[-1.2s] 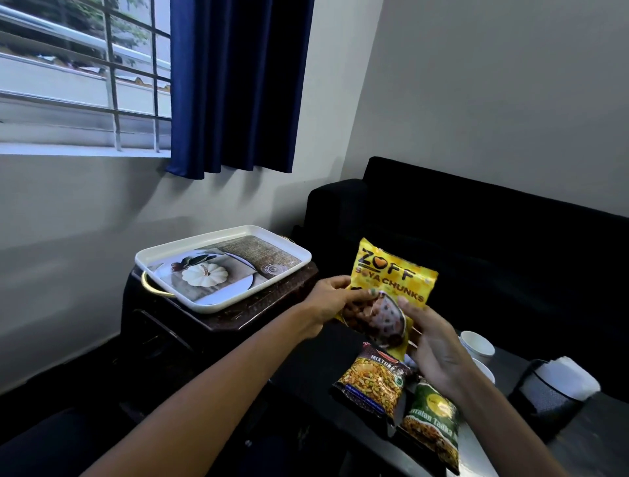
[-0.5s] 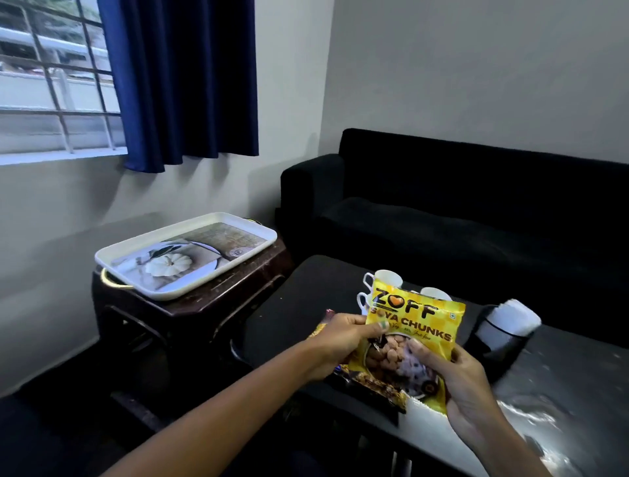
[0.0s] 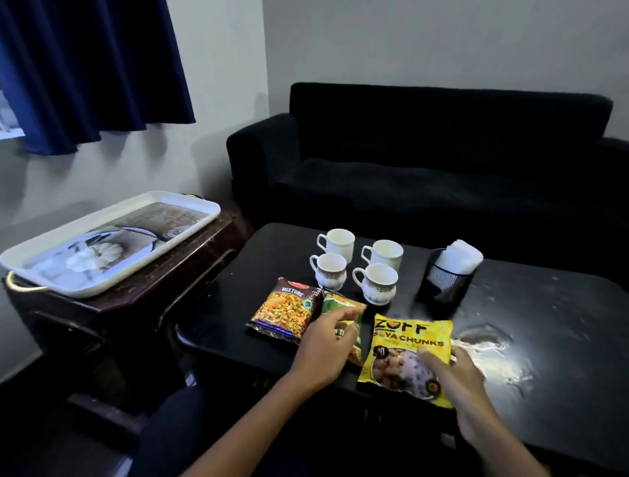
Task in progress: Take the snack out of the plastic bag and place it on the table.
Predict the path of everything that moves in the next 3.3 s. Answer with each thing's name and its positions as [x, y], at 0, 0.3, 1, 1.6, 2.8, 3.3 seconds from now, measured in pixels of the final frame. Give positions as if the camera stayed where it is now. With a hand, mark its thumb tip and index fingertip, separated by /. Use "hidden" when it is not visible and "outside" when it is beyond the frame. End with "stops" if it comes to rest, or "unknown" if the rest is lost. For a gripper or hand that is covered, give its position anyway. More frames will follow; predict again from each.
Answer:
left hand: [354, 322]/[361, 306] [361, 323]/[364, 299] [367, 333]/[365, 300] [320, 306]/[309, 277] [350, 281]/[342, 249] [348, 292]/[343, 264]
right hand: [418, 350]/[425, 346] [395, 343]/[407, 315] [370, 336]/[393, 308] [321, 326]/[337, 293] [353, 285]/[375, 257] [352, 283]/[371, 264]

